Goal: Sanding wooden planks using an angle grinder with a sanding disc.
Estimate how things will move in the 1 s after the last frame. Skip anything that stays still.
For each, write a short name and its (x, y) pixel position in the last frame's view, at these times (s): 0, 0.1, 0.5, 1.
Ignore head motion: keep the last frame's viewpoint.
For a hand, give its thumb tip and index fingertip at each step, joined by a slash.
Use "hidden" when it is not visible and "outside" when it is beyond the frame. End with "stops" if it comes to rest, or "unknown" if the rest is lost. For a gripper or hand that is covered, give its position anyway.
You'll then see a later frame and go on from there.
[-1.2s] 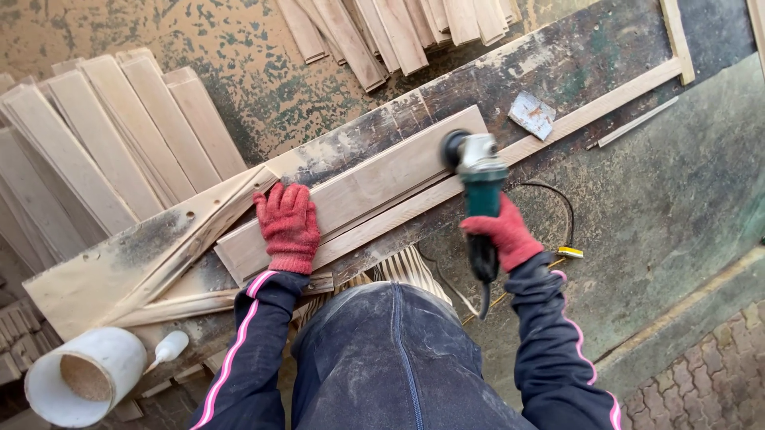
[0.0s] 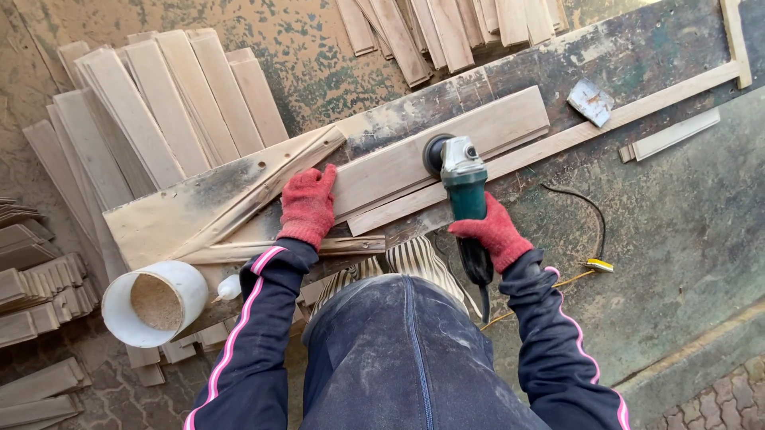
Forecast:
green and silver angle grinder: (465, 199) (450, 207) (393, 227) (463, 185)
left hand: (329, 198)/(332, 169) (320, 196)/(329, 168) (299, 195)/(323, 167) (305, 192)/(331, 170)
right hand: (441, 230)/(461, 206) (427, 241)/(446, 212) (384, 267)/(392, 227) (436, 209)/(456, 187)

